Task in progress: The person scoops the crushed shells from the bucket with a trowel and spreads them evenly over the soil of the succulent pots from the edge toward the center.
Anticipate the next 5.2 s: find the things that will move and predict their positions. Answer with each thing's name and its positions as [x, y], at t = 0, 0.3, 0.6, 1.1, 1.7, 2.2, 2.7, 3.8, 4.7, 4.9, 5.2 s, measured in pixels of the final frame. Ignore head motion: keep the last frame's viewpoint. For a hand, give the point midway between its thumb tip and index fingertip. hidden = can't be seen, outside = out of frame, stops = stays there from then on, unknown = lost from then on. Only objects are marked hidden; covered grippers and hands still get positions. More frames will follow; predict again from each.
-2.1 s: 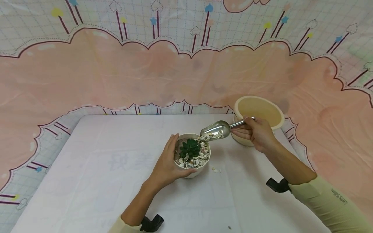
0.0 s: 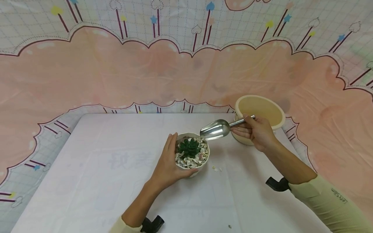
metal scoop trowel: [221, 128] [221, 128] [219, 128] [218, 127] [225, 124] [256, 98] [266, 97] [260, 113] [263, 120] [262, 121] [256, 122]
left hand: [183, 151] [183, 151] [183, 150] [182, 150] [184, 145] [205, 130] [228, 123] [245, 119] stops
right hand: [237, 117] [237, 117] [234, 116] [235, 114] [244, 112] [278, 87] [284, 85] [259, 100] [259, 107] [259, 108] [255, 110]

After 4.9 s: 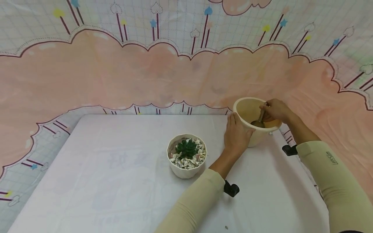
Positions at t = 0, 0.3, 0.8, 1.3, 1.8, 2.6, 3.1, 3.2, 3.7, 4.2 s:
metal scoop trowel: [259, 123] [253, 123] [250, 120] [252, 116] [257, 111] [267, 106] [266, 107] [265, 107] [252, 108] [237, 114]
left hand: [240, 120] [240, 120] [240, 120] [240, 120] [239, 120] [239, 121] [240, 121] [240, 121] [241, 119] [228, 119]
right hand: [256, 110] [253, 112] [255, 108] [261, 106] [270, 104] [282, 105] [280, 106] [278, 107] [266, 107] [250, 110]

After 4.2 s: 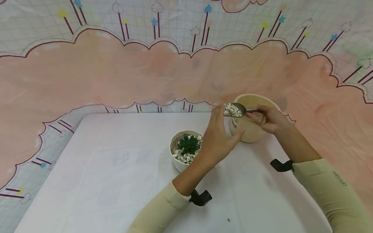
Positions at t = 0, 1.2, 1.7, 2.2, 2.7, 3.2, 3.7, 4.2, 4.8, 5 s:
metal scoop trowel: [237, 110] [221, 129] [219, 133] [218, 132] [218, 131] [217, 130] stops
left hand: [229, 115] [182, 136] [180, 149] [180, 150] [180, 149] [179, 149] [180, 149] [179, 147] stops
right hand: [250, 106] [236, 122] [235, 127] [234, 125] [234, 121] [233, 120] [233, 119] [233, 118] stops

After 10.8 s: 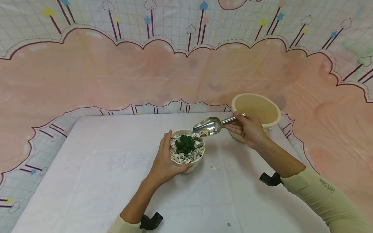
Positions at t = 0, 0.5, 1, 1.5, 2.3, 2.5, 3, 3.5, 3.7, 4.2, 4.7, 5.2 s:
metal scoop trowel: [213, 126] [212, 125] [211, 125] [208, 124] [208, 121] [207, 122] [209, 123] [211, 124] [217, 121] [262, 98] [256, 113] [251, 117]
right hand: [228, 114] [227, 114] [227, 114] [224, 112] [223, 108] [222, 108] [223, 110] [226, 111] [234, 106] [275, 76] [259, 91] [250, 99]

